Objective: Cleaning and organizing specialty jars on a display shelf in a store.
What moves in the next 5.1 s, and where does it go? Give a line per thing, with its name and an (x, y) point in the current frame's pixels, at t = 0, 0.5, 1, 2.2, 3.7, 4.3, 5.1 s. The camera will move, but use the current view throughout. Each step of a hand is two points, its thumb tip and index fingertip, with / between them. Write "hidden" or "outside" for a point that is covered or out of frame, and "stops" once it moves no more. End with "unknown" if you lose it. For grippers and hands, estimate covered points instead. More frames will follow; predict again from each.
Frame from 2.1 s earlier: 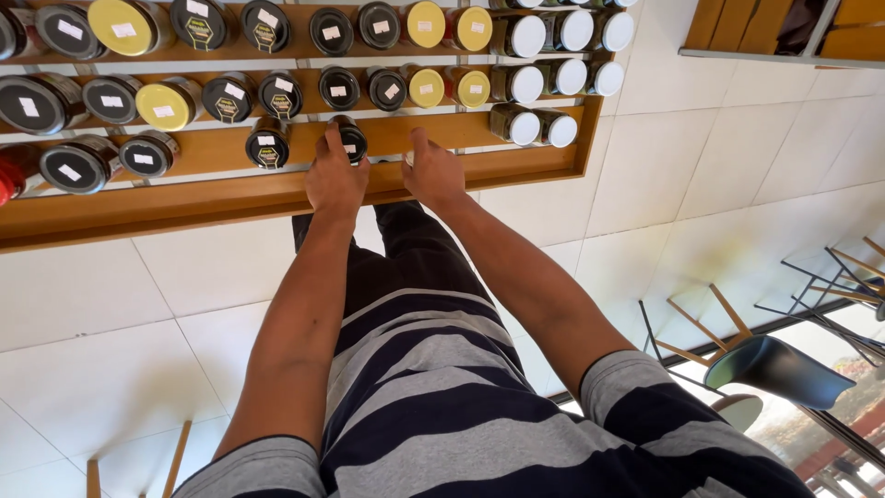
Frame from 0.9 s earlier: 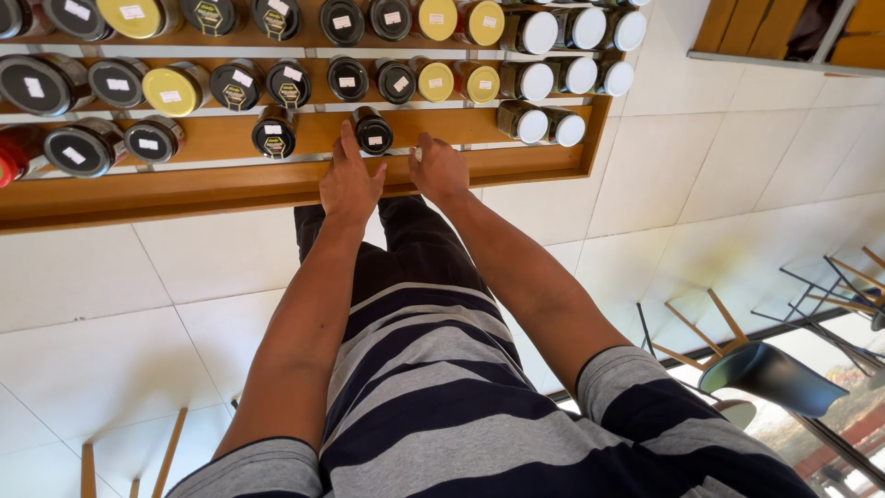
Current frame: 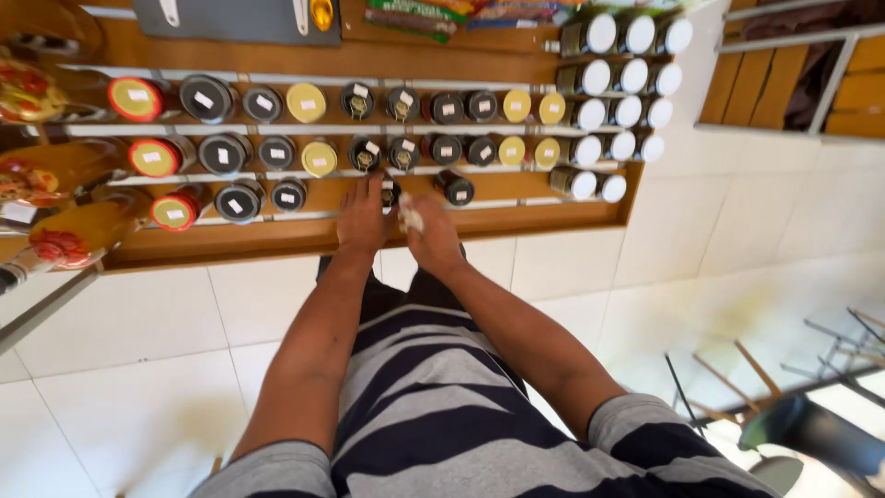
cream cleaning cloth: (409, 216) (398, 190) outside outside outside outside (774, 242)
glass jar with black and gold lid: (389, 194) (381, 212) (444, 81) outside outside outside outside
left hand: (399, 207)/(379, 168) (393, 227)/(379, 192) (477, 101)/outside (738, 213)/outside outside (870, 245)/(857, 100) outside
right hand: (413, 226)/(407, 203) (399, 201)/(395, 180) (502, 82)/outside (801, 171)/outside (860, 315)/outside outside (872, 220)/outside

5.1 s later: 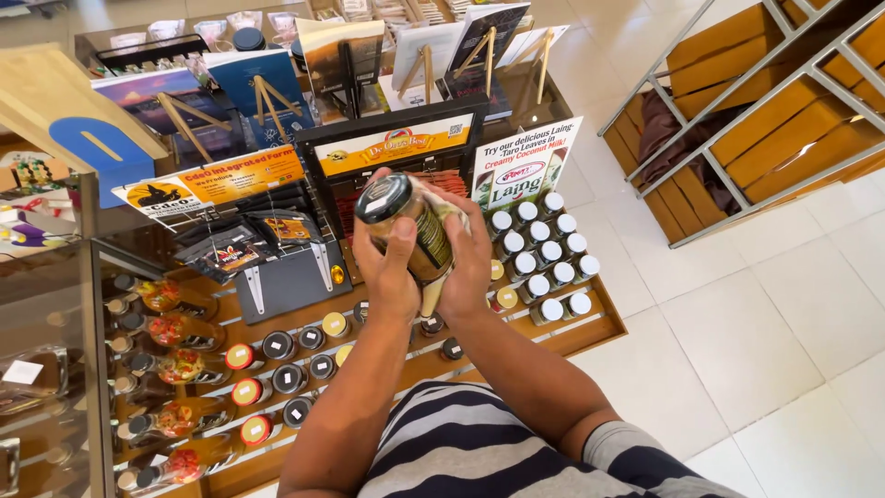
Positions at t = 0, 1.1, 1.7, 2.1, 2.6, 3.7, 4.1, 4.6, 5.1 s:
cream cleaning cloth: (442, 242) (428, 170) (428, 214) (441, 223) (445, 270) (383, 240) (423, 268) (427, 255) (420, 265)
glass jar with black and gold lid: (405, 225) (367, 214) (375, 227) (379, 195) (411, 213) (357, 255) (411, 251) (408, 254) (403, 259)
left hand: (412, 224)/(396, 178) (392, 213)/(377, 195) (394, 217)/(354, 194) (395, 196)/(390, 176) (441, 220)/(400, 174) (363, 267)/(340, 239) (423, 265)/(404, 225) (425, 258)/(396, 236) (420, 259)/(396, 244)
right hand: (454, 222)/(444, 197) (414, 245)/(418, 205) (446, 221)/(428, 199) (423, 259)/(431, 205) (458, 218)/(421, 201) (395, 220)/(376, 224) (441, 235)/(418, 234) (447, 238)/(426, 235) (441, 246)/(421, 242)

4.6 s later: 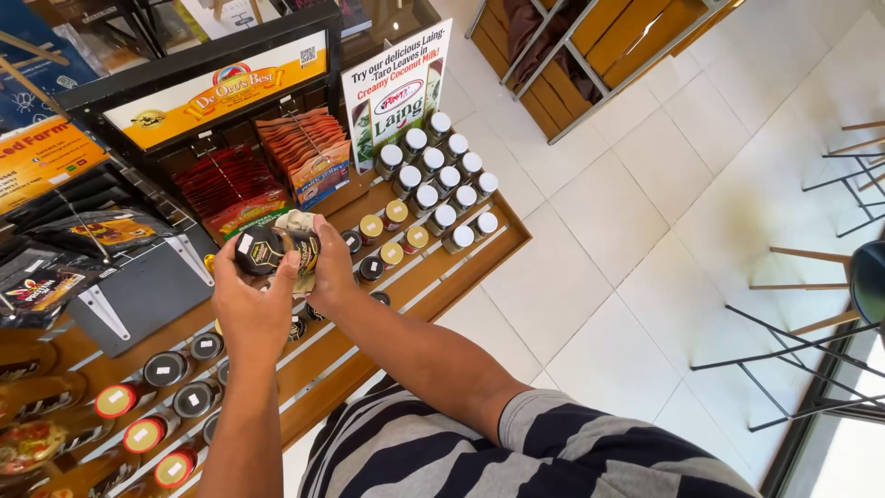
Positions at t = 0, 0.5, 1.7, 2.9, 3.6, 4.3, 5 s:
cream cleaning cloth: (299, 242) (294, 255) (340, 320) (352, 376) (346, 376) (329, 350) (356, 316)
glass jar with black and gold lid: (274, 252) (269, 258) (244, 301) (309, 361) (303, 358) (304, 363) (313, 356)
left hand: (296, 257)/(249, 236) (290, 259)/(252, 244) (275, 306)/(237, 286) (326, 375)/(302, 350) (322, 373)/(300, 349) (328, 376)/(302, 350) (339, 362)/(311, 341)
right hand: (319, 216)/(291, 219) (314, 227)/(286, 227) (316, 318)/(297, 302) (333, 371)/(325, 347) (327, 368)/(323, 346) (323, 364)/(337, 346) (318, 334)/(308, 302)

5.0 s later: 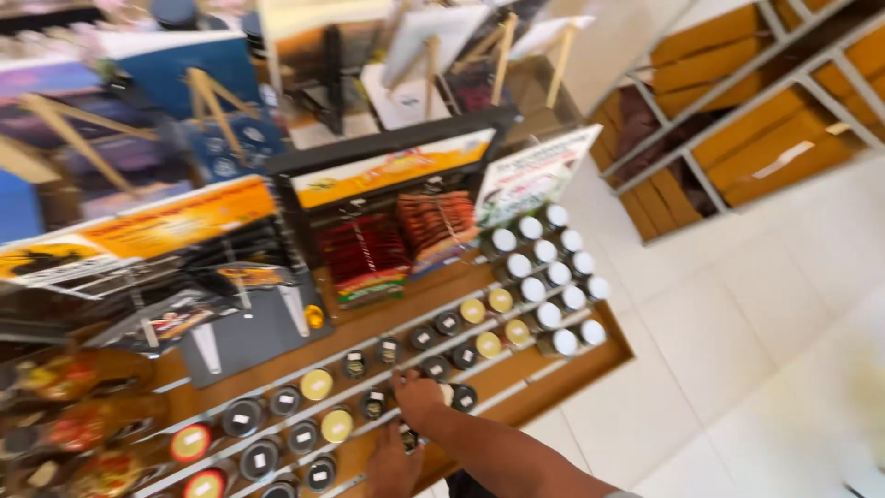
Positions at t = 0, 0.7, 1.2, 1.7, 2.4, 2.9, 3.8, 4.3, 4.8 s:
cream cleaning cloth: (445, 394) hidden hidden hidden (630, 298) (529, 384) (529, 333) (533, 326) (544, 320)
glass jar with black and gold lid: (404, 380) (398, 392) (403, 386) (430, 424) (461, 337) (468, 331) (486, 315) (470, 300) (473, 302)
left hand: (422, 444)/(397, 415) (416, 455)/(383, 425) (405, 466)/(370, 434) (457, 453)/(412, 383) (501, 349)/(457, 309) (499, 364)/(476, 318) (493, 338)/(471, 276) (472, 329)/(464, 265) (495, 330)/(465, 270)
right hand: (404, 408)/(399, 370) (406, 416)/(403, 382) (409, 415)/(408, 374) (451, 448)/(434, 400) (649, 315)/(632, 261) (529, 390)/(521, 343) (545, 309)/(518, 266) (537, 342)/(541, 285) (546, 343)/(533, 284)

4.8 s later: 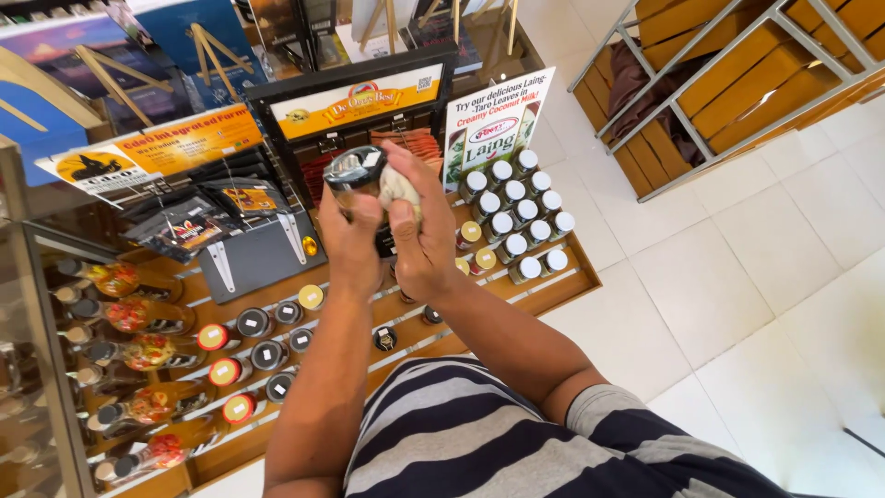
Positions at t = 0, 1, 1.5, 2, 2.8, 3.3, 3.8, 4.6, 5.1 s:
cream cleaning cloth: (398, 191) (401, 175) (390, 207) (360, 175) (406, 209) (404, 257) (412, 317) (424, 350) (423, 352)
glass jar with black and gold lid: (362, 187) (367, 195) (341, 183) (340, 184) (339, 185) (401, 213) (373, 278) (397, 312) (400, 316)
left hand: (360, 199)/(367, 165) (345, 184)/(353, 159) (355, 187)/(325, 153) (378, 220)/(360, 185) (325, 191)/(318, 149) unknown
right hand: (397, 208)/(390, 162) (412, 160)/(390, 142) (406, 175)/(375, 165) (385, 201)/(381, 159) (406, 198)/(398, 175) (425, 192)/(404, 195) (398, 281)/(389, 281) (395, 335)/(403, 318) (395, 337)/(404, 317)

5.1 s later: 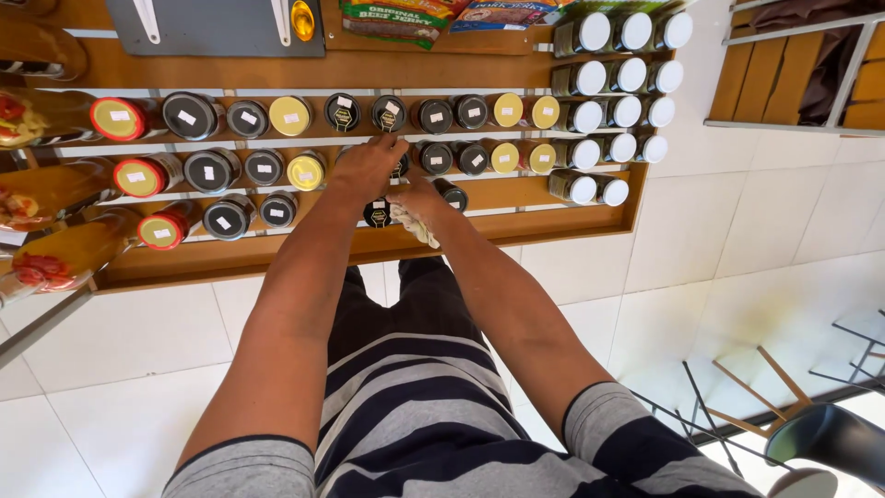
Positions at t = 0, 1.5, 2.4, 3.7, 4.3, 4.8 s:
cream cleaning cloth: (413, 224) (412, 220) (422, 233) (497, 208) (672, 247) outside
glass jar with black and gold lid: (398, 165) (399, 165) (411, 152) stops
glass jar with black and gold lid: (389, 113) (389, 113) (389, 100) (485, 199) (533, 214) (633, 305)
left hand: (385, 184)/(397, 148) (392, 198)/(406, 146) (385, 106)/(394, 87) (506, 278)/(529, 192) (605, 273)/(563, 175) (666, 406)/(652, 215)
right hand: (387, 197)/(403, 169) (393, 192)/(408, 163) (410, 199)/(410, 201) (528, 162)/(510, 136) (724, 262)/(739, 191) outside

